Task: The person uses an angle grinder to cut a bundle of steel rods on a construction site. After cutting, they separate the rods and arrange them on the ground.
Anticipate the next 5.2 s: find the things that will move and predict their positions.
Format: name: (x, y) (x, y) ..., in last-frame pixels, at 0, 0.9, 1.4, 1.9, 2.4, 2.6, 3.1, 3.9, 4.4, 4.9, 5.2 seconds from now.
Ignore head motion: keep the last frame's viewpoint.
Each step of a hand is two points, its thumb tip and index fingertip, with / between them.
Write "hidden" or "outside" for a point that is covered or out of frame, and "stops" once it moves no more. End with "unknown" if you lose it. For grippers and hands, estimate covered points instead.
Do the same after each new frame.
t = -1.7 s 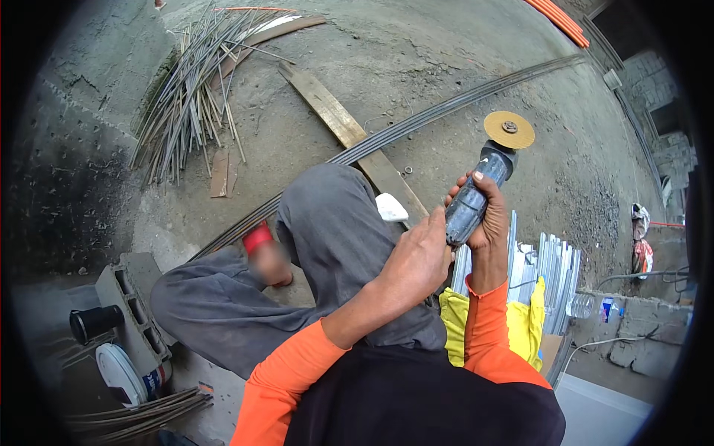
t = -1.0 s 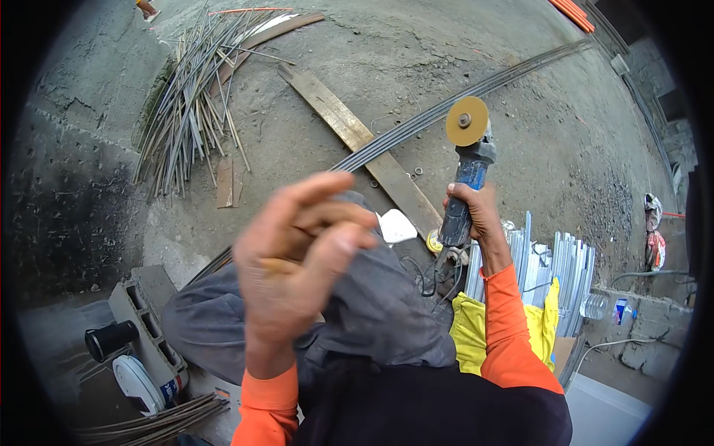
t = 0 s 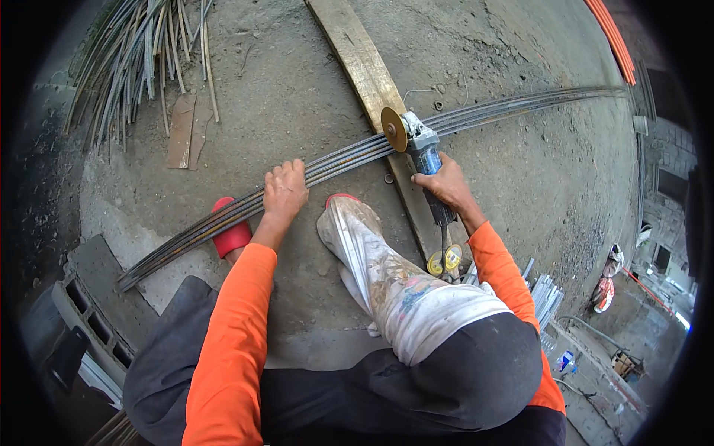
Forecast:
blue angle grinder with yellow disc: (425, 158) (420, 157) (417, 154) (419, 150) (423, 160) (425, 166) (428, 172) (416, 150) (423, 172) (421, 160) (416, 145)
right hand: (418, 176)/(430, 166) (414, 174)/(428, 158) (413, 173)/(424, 160) (413, 173)/(423, 161) (416, 185)/(424, 172) (418, 191)/(428, 178) (420, 197)/(430, 182) (408, 174)/(418, 165) (415, 198)/(426, 185) (413, 187)/(423, 179) (409, 172)/(420, 165)

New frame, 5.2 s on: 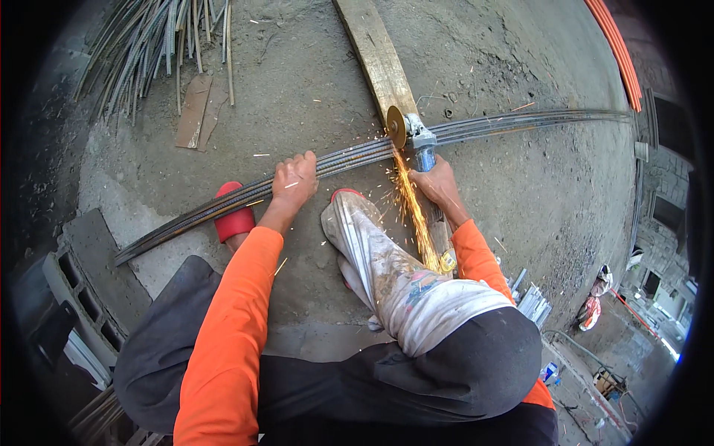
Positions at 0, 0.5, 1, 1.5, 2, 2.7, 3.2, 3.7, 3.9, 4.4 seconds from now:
blue angle grinder with yellow disc: (423, 148) (430, 169) (428, 167) (425, 153) (427, 167) (429, 165) (427, 162) (426, 156) (427, 165) (438, 181)
right hand: (414, 173)/(425, 168) (418, 194)/(429, 185) (418, 191)/(428, 184) (413, 177)/(425, 171) (419, 193)/(430, 185) (420, 191)/(433, 182) (417, 187)/(428, 179) (415, 181)/(427, 174) (418, 193)/(430, 185) (426, 205)/(439, 197)

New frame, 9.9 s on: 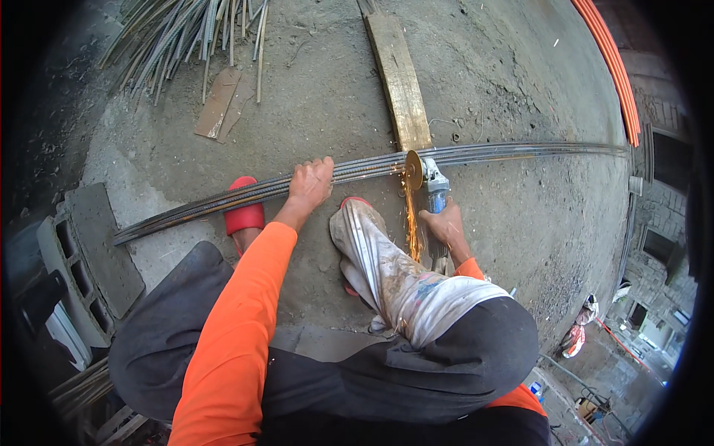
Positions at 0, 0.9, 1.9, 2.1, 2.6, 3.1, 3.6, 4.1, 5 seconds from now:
blue angle grinder with yellow disc: (436, 190) (433, 176) (435, 179) (435, 181) (434, 174) (437, 188) (435, 182) (433, 172) (436, 197)
right hand: (423, 213)/(436, 206) (422, 197)/(432, 194) (424, 201)/(435, 199) (424, 204)/(435, 200) (422, 198)/(435, 193) (425, 211)/(438, 205) (423, 205)/(435, 200) (420, 194)/(433, 191) (426, 218)/(439, 211)

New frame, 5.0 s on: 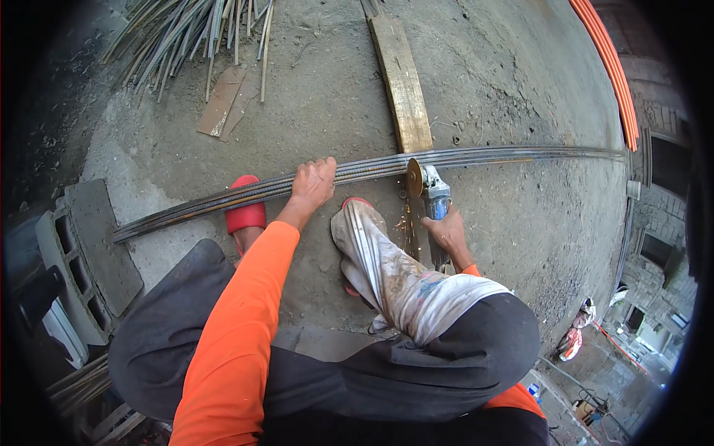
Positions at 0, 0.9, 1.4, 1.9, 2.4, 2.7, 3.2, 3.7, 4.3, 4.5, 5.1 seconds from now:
blue angle grinder with yellow disc: (436, 197) (435, 188) (435, 181) (434, 175) (433, 171) (436, 183) (434, 178) (437, 185) stops
right hand: (426, 219)/(439, 211) (425, 211)/(436, 202) (425, 204)/(436, 199) (423, 199)/(436, 195) (423, 194)/(436, 189) (426, 207)/(438, 202) (425, 201)/(436, 198) (425, 207)/(437, 202) stops

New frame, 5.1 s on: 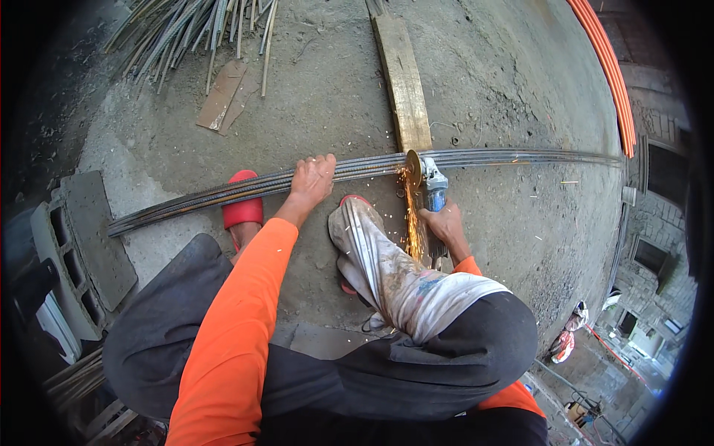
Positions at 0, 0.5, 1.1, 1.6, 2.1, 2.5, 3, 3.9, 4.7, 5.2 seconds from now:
blue angle grinder with yellow disc: (435, 190) (434, 174) (433, 175) (435, 190) (434, 179) (434, 183) (433, 180) (475, 251) (458, 239) (459, 253)
left hand: (326, 175)/(325, 166) (325, 173)/(326, 167) (325, 173)/(325, 166) (325, 173)/(326, 166) (325, 174)/(325, 166) (324, 174)/(324, 166) (326, 177)/(325, 167) (347, 181)/(346, 152) (412, 250)/(405, 245) (392, 227)/(381, 211)
right hand: (424, 210)/(435, 206) (422, 196)/(434, 192) (423, 198)/(433, 195) (424, 212)/(436, 207) (421, 201)/(432, 196) (422, 206)/(433, 202) (421, 202)/(432, 198) (462, 249)/(461, 254) (461, 226)/(454, 231) (457, 248)/(453, 247)

